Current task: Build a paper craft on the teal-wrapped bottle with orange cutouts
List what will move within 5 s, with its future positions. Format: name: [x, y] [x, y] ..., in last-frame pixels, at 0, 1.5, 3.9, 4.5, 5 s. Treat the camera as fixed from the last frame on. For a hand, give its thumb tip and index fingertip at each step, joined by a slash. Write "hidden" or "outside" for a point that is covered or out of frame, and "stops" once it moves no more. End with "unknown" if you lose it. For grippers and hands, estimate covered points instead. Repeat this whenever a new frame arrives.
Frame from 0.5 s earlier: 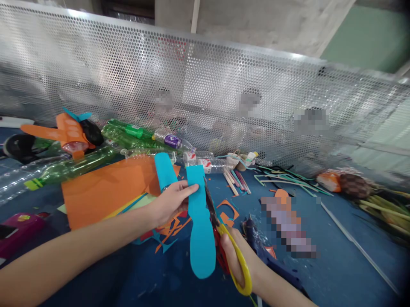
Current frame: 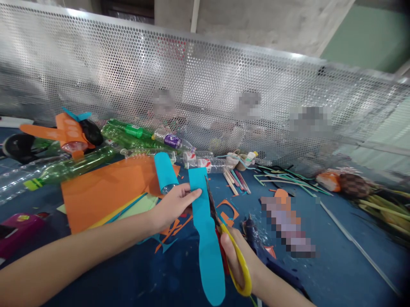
teal paper propeller cutout: [205, 229] [196, 227] [179, 193] [177, 203] [178, 208]
left hand: [206, 189]/[207, 197] [203, 186]/[203, 194] [200, 194]/[208, 202] [201, 200]/[208, 213] [202, 202]/[209, 212]

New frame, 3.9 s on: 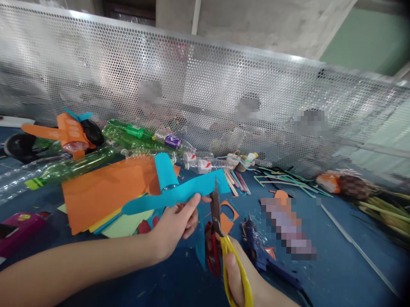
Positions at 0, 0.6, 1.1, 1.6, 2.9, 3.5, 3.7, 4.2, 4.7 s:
teal paper propeller cutout: [179, 194] [177, 203] [178, 208] [178, 206] [179, 178] [180, 170] [182, 169] [187, 169] [184, 163]
left hand: [200, 195]/[208, 203] [201, 201]/[207, 214] [202, 203]/[209, 212] [203, 201]/[210, 211] [195, 184]/[185, 206] [190, 178]/[180, 195] [190, 177]/[179, 193] [193, 178]/[191, 184] [193, 177]/[191, 179]

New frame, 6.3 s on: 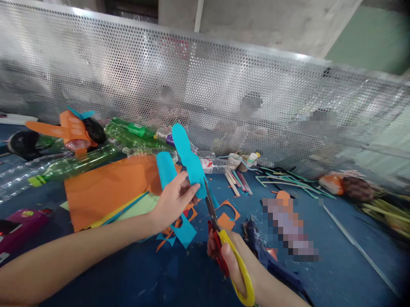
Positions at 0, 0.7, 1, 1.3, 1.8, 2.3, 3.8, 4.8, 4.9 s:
teal paper propeller cutout: [190, 161] [192, 164] [192, 164] [192, 164] [193, 164] [190, 167] [195, 172] stops
left hand: [199, 185]/[191, 188] [201, 188]/[193, 172] [201, 189]/[195, 174] [201, 188]/[195, 173] [202, 188]/[195, 173] [196, 179]/[195, 180] [200, 184]/[199, 184] [195, 178]/[195, 173] [195, 178]/[194, 172]
right hand: [222, 242]/[214, 253] [225, 244]/[217, 256] [225, 246]/[218, 256] [225, 247]/[218, 258] [225, 243]/[220, 256] [223, 244]/[214, 261] [223, 239]/[222, 259] [219, 240]/[220, 255] [219, 240]/[220, 256]

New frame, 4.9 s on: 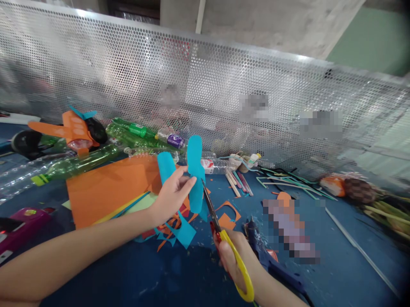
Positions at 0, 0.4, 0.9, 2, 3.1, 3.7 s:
teal paper propeller cutout: [195, 173] [199, 177] [201, 181] [204, 188] stops
left hand: [196, 178]/[196, 172] [200, 183]/[197, 174] [201, 186]/[199, 175] [205, 194]/[202, 179] [206, 194]/[200, 174] [204, 194]/[199, 173]
right hand: [220, 240]/[221, 256] [220, 242]/[208, 255] [222, 244]/[209, 254] [226, 248]/[205, 244] [226, 249]/[219, 254] [226, 246]/[219, 253]

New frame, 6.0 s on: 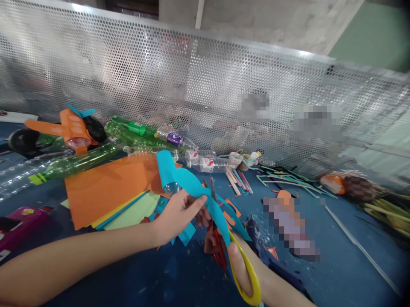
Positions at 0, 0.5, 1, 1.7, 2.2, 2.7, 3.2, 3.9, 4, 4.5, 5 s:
teal paper propeller cutout: [206, 197] [206, 197] [205, 195] [203, 197] [203, 197] [197, 198] [198, 196] [207, 202] stops
left hand: [209, 196]/[209, 218] [210, 197]/[211, 222] [210, 195]/[211, 219] [203, 186]/[196, 200] [202, 185]/[196, 201] [199, 183]/[198, 195] [200, 182]/[198, 196] [205, 191]/[204, 209] [206, 191]/[205, 211] [207, 193]/[202, 212] [206, 192]/[200, 210]
right hand: [225, 242]/[213, 251] [228, 239]/[218, 254] [230, 239]/[222, 251] [225, 241]/[226, 260] [225, 240]/[224, 254] [219, 245]/[223, 252] [220, 245]/[223, 250] unknown

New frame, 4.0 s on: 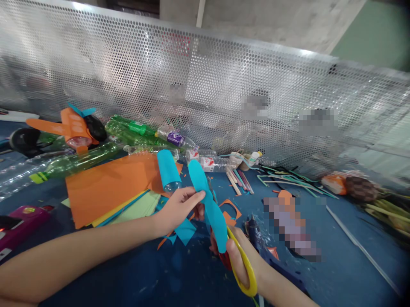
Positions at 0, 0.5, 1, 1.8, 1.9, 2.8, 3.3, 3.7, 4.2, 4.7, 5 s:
teal paper propeller cutout: [208, 202] [209, 203] [209, 203] [199, 199] [201, 199] [190, 240] [188, 243] [205, 267] [209, 264] stops
scissors with yellow and red handles: [227, 234] [228, 235] [229, 234] [221, 201] stops
teal-wrapped plastic bottle: [169, 171] [169, 171] [169, 171] [169, 171] [169, 171] [168, 174] [178, 174] [194, 194] [194, 190] [193, 185] [193, 186]
dark blue glue gun: [264, 249] [264, 249] [264, 249] [264, 249] [264, 249] [264, 249] [264, 249] [264, 249] [263, 254] [258, 229] [256, 260]
left hand: [206, 191]/[206, 210] [208, 192]/[203, 211] [207, 191]/[201, 210] [201, 193]/[201, 190] [203, 194]/[203, 190] [176, 188]/[191, 189] [183, 192]/[195, 193] [202, 222]/[215, 219] [201, 215]/[214, 211] [200, 209]/[210, 201] [201, 210]/[211, 202]
right hand: [228, 241]/[219, 252] [225, 234]/[217, 248] [226, 222]/[223, 246] [221, 208]/[216, 203] [222, 209]/[219, 203] [209, 231]/[205, 230] [208, 239]/[201, 240] [216, 259]/[209, 259] [282, 269]/[269, 247] [253, 235]/[253, 222] [237, 258]/[236, 247]

